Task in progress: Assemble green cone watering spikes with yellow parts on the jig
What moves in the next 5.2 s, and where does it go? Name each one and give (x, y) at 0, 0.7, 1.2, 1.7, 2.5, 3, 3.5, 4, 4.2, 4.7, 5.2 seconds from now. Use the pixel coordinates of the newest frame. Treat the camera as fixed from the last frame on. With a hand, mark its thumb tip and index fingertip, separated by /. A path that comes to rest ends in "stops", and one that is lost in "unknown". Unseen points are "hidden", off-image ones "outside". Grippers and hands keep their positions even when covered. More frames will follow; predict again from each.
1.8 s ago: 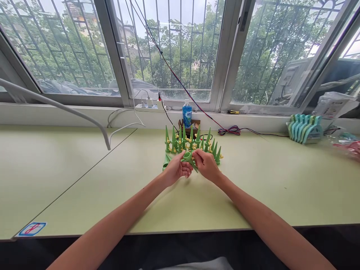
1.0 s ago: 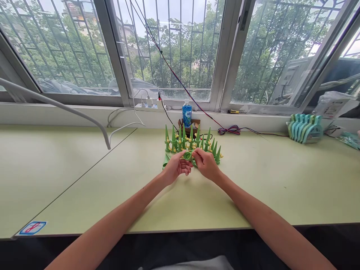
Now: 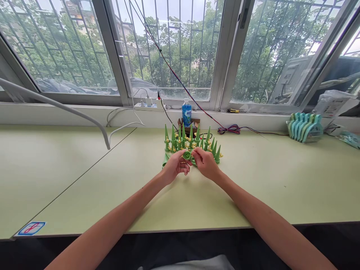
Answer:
left hand: (187, 150)/(190, 157) (187, 150)/(190, 157) (187, 150)/(189, 156) (188, 150)/(189, 155) (190, 153)/(190, 153) (193, 156)/(192, 153) (195, 158)/(192, 153) (195, 159)/(193, 152) (194, 159)/(192, 149) stops

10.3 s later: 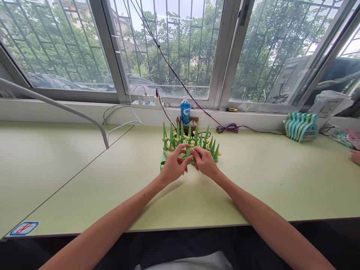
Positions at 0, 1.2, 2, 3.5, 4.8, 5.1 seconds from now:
left hand: (193, 157)/(191, 148) (193, 155)/(191, 149) (193, 158)/(191, 150) (187, 154)/(188, 140) (190, 153)/(184, 158) (190, 153)/(183, 158)

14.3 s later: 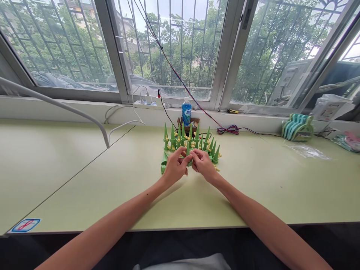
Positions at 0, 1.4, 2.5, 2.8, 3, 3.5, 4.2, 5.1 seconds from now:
left hand: (194, 157)/(189, 155) (191, 158)/(190, 156) (191, 152)/(187, 156) (189, 151)/(187, 154) (189, 150)/(189, 155) (189, 150)/(189, 158) (189, 151)/(189, 158) (187, 149)/(188, 157)
right hand: (190, 152)/(194, 158) (191, 153)/(193, 159) (189, 153)/(193, 161) (188, 153)/(192, 160) (186, 158)/(190, 160) (187, 160)/(192, 165) (187, 161)/(194, 167) (186, 162)/(191, 164)

